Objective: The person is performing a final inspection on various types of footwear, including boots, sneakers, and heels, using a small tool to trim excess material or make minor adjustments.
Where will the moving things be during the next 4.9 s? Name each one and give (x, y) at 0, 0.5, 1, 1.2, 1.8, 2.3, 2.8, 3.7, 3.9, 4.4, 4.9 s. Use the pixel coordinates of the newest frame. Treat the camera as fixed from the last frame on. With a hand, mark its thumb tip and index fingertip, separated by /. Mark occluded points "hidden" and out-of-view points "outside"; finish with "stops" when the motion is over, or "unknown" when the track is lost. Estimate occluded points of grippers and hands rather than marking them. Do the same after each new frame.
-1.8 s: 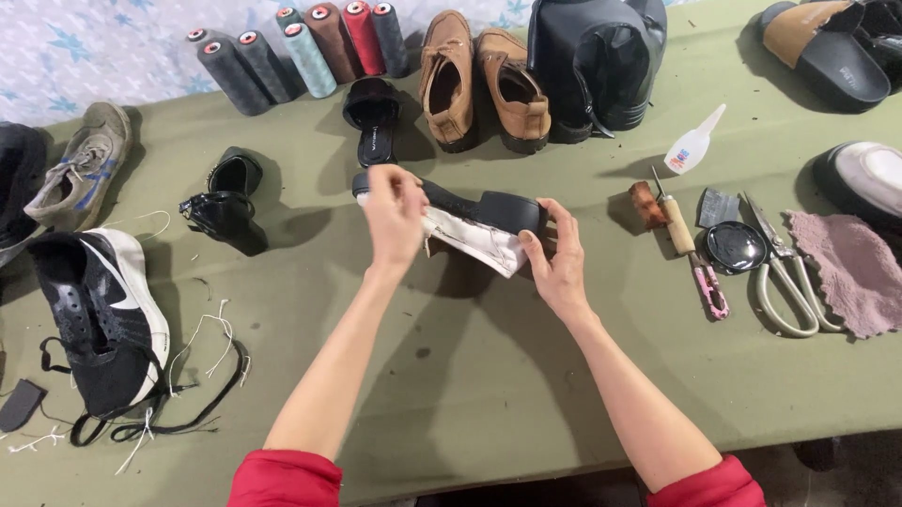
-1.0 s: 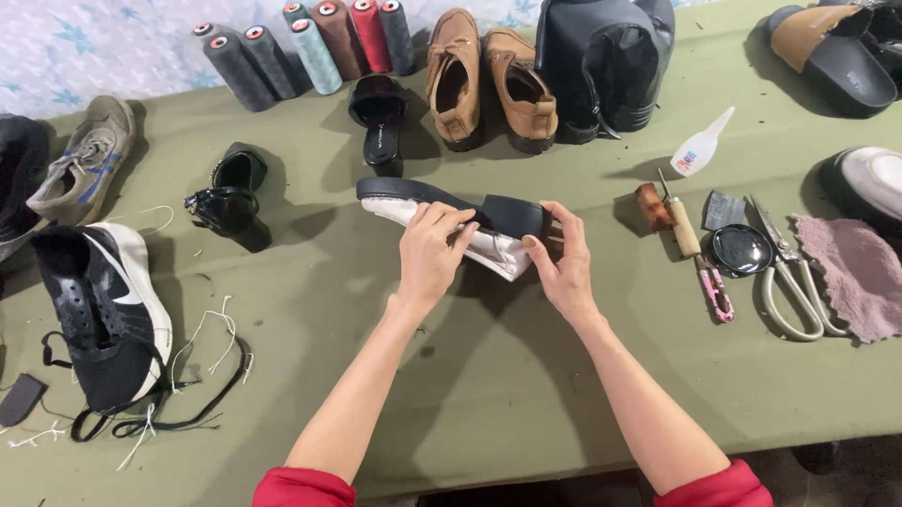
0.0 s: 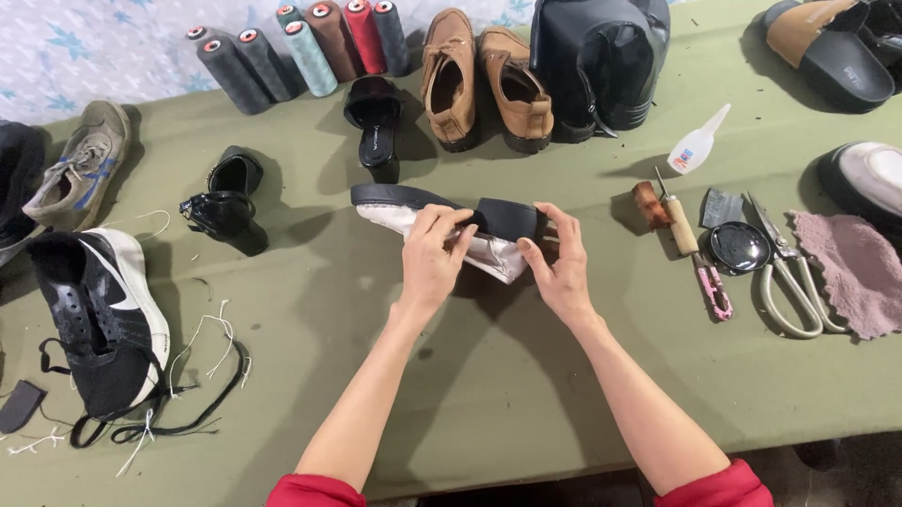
left hand: (472, 226)/(470, 220) (468, 218)/(465, 226) (434, 213)/(438, 218) (457, 234)/(468, 218) (424, 228)/(428, 203) (417, 221)/(422, 206) (423, 215)/(421, 211) (413, 215)/(409, 208) (418, 222)/(412, 214) (412, 222)/(415, 214) (395, 238)/(370, 245)

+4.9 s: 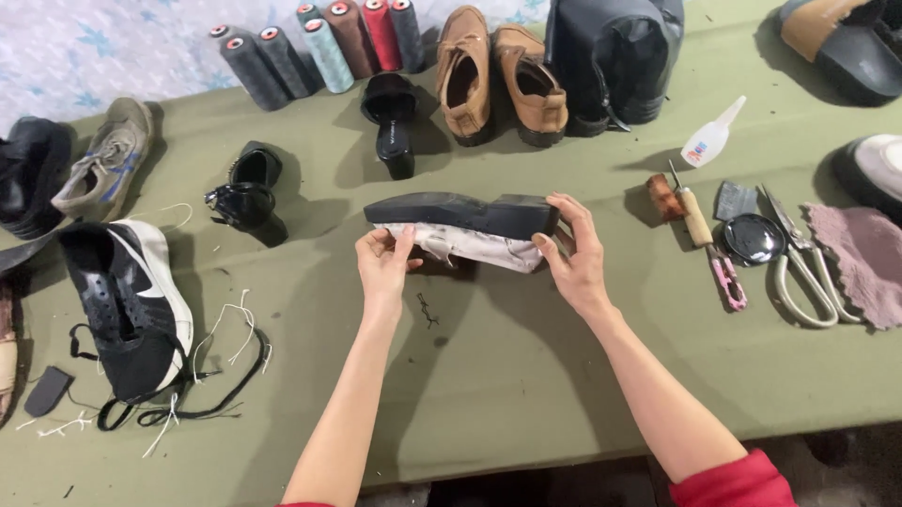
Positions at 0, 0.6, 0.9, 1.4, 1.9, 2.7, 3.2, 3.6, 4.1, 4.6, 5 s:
pink-handled thread snips: (727, 279) (727, 279) (728, 279) (729, 279) (730, 303) (520, 234) (525, 233) (516, 238) (512, 241) stops
left hand: (411, 228)/(386, 235) (434, 237)/(439, 252) (434, 238)/(439, 255) (435, 238)/(441, 254) (445, 246)/(447, 251) (439, 265)/(386, 236) (467, 236)/(469, 236) (462, 231)/(458, 236) (470, 238)/(468, 234) (458, 237)/(457, 239) (465, 237)/(465, 235)
right hand: (537, 234)/(553, 199) (621, 234)/(614, 213) (715, 227)/(724, 220) (735, 270)/(750, 273) (724, 316)/(742, 298) (528, 253)/(522, 225) (532, 252)/(527, 226) (522, 252)/(522, 227) (519, 255)/(518, 232) stops

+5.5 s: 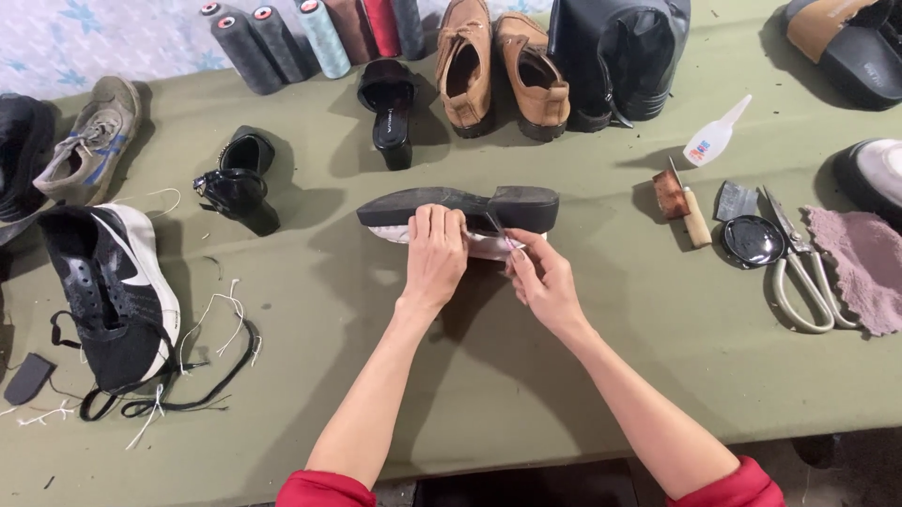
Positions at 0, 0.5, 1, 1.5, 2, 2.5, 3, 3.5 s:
white loafer with black sole: (458, 221) (460, 225) (470, 213) (472, 200) (470, 198) (480, 195) (478, 191) (482, 197)
pink-handled thread snips: (506, 239) (509, 248) (508, 239) (489, 216) (483, 216) (483, 209) (478, 205) (510, 180)
left hand: (457, 224)/(456, 229) (450, 232)/(421, 197) (430, 220)/(403, 204) (422, 213)/(403, 213) (422, 211)/(403, 213) (435, 217)/(414, 221) (432, 215)/(413, 222) (444, 223)/(423, 228)
right hand: (518, 254)/(505, 234) (517, 248)/(508, 257) (519, 244)/(504, 233) (492, 227)/(488, 208) (482, 226)/(480, 209) (484, 218)/(482, 201) (481, 211)/(479, 195) (512, 184)/(510, 166)

